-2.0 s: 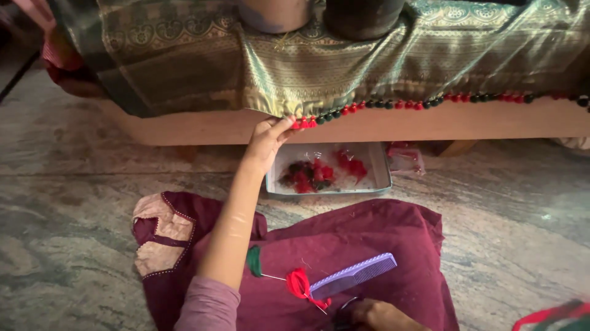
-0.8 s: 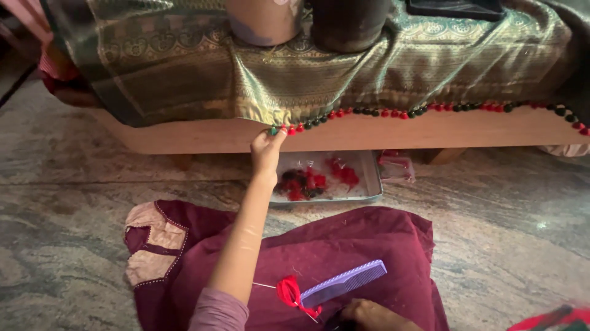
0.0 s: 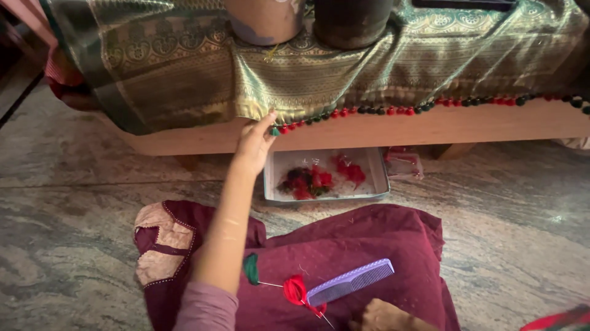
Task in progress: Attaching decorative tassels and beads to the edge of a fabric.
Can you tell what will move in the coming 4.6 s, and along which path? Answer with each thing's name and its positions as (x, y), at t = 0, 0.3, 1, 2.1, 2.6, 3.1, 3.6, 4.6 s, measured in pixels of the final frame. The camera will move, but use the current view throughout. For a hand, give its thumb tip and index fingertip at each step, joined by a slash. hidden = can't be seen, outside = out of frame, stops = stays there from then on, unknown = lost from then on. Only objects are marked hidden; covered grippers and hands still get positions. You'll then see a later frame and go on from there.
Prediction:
black-handled scissors: (348, 317) (351, 314) (361, 171) (356, 158) (356, 157) (365, 169) (359, 155) (360, 157)
left hand: (272, 115)/(271, 114) (277, 117)/(278, 114) (277, 127)/(278, 125) (281, 135)/(283, 132) stops
right hand: (360, 328)/(359, 324) (380, 305)/(376, 298) (377, 199)/(387, 193) (374, 181)/(389, 179) (376, 181)/(391, 178) (379, 192)/(394, 185) (378, 176)/(389, 174) (380, 180)/(397, 175)

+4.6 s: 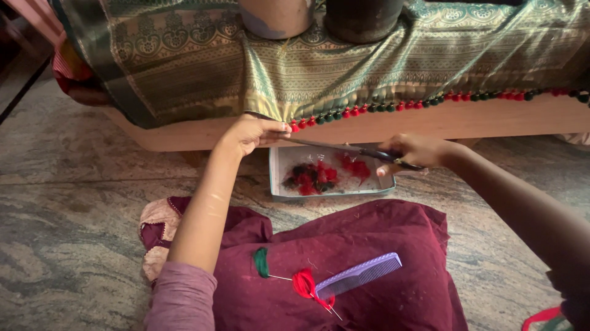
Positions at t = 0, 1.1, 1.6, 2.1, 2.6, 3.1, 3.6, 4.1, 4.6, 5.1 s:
black-handled scissors: (360, 151) (358, 144) (364, 148) (367, 151) (361, 147) (379, 198) (372, 319) (366, 318) (363, 314) (382, 239)
left hand: (284, 126)/(286, 126) (288, 126)/(290, 125) (289, 125)/(291, 125) (289, 123)/(291, 125) (289, 124)/(290, 124) (284, 125)/(287, 125) (277, 119)/(282, 122) (285, 123)/(285, 130) (280, 114)/(281, 109) (284, 121)/(283, 115)
right hand: (380, 174)/(396, 169) (376, 167)/(383, 163) (381, 171)/(397, 167) (385, 174)/(404, 172) (377, 169)/(394, 166) (388, 216)/(379, 202) (391, 326)/(393, 314) (392, 326)/(391, 317) outside/(390, 313) (402, 255)/(385, 251)

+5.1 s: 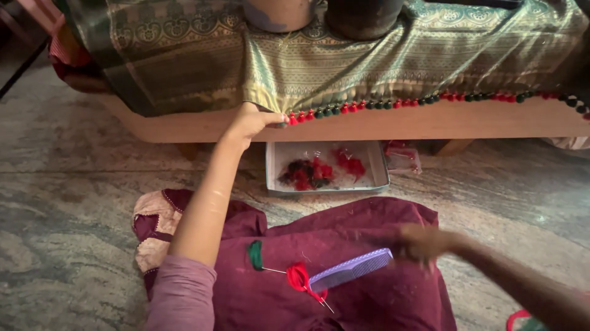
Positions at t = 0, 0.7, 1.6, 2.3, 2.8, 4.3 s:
black-handled scissors: (378, 239) (358, 149) (354, 140) (361, 147) (365, 154) (350, 308)
left hand: (284, 116)/(282, 110) (283, 118)/(284, 116) (286, 119)/(286, 116) (287, 119)/(288, 119) (288, 118)/(290, 119) (292, 123)/(302, 127)
right hand: (397, 256)/(380, 251) (377, 172)/(396, 170) (374, 166)/(391, 164) (378, 172)/(395, 170) (380, 179)/(393, 177) (298, 123)/(294, 126)

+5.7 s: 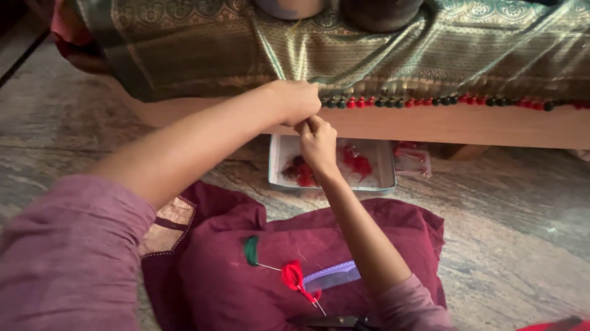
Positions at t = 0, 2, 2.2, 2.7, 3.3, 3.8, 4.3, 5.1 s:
black-handled scissors: (343, 322) hidden (379, 199) (361, 141) (356, 137) (355, 136) (360, 135) (363, 137)
left hand: (291, 120)/(297, 115) (304, 94)/(312, 94) (303, 96)/(311, 93) (299, 89)/(307, 89) (292, 83)/(302, 84) (294, 87)/(301, 88) (293, 85)/(301, 86) (288, 85)/(295, 86)

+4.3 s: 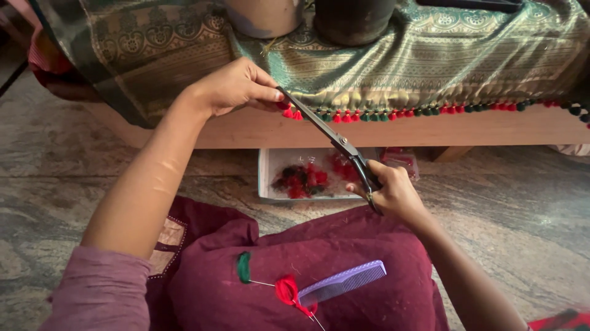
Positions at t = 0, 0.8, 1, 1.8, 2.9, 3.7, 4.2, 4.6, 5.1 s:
black-handled scissors: (341, 143) (341, 144) (337, 142) (342, 144) (340, 143) (332, 134) stops
green and gold saree with tassels: (297, 67) (295, 67) (295, 67) (297, 67) (296, 65) (318, 62) stops
left hand: (279, 96)/(287, 97) (274, 96)/(282, 97) (274, 98)/(282, 99) (273, 100)/(280, 101) (274, 101)/(281, 103) (264, 95)/(273, 94) stops
right hand: (348, 187)/(365, 180) (346, 193)/(370, 187) (344, 189)/(368, 183) (347, 186)/(367, 181) (347, 184)/(365, 177) (340, 178)/(359, 171) (343, 178)/(360, 170) (339, 183)/(362, 177) (339, 176)/(358, 169)

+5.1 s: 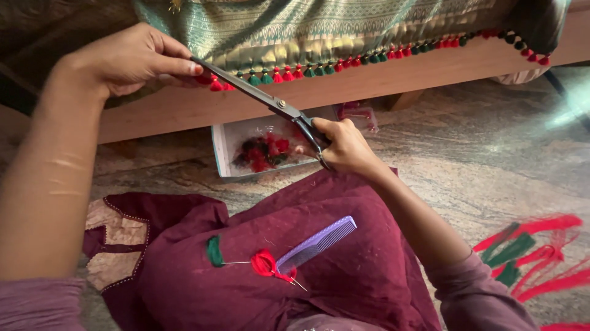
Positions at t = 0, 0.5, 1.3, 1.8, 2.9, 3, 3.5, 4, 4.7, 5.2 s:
black-handled scissors: (282, 107) (283, 108) (288, 107) (281, 105) (319, 131) (320, 130) (315, 124) (317, 120) (313, 116) (319, 131)
green and gold saree with tassels: (254, 29) (252, 31) (254, 30) (253, 32) (239, 42) (240, 41) (239, 43) stops
left hand: (195, 71)/(204, 72) (193, 68)/(202, 69) (196, 66)/(204, 68) (195, 69)/(205, 70) (211, 89)/(206, 85) (211, 91)/(207, 88) (214, 97)/(212, 91) (219, 100)/(219, 98) stops
right hand: (296, 151)/(316, 141) (297, 154)/(321, 146) (300, 154)/(323, 145) (298, 149)/(323, 142) (332, 160)/(355, 150) (333, 157)/(355, 148) (331, 148)/(348, 141) (334, 144)/(346, 138) (329, 142)/(345, 134) (338, 159)/(349, 150)

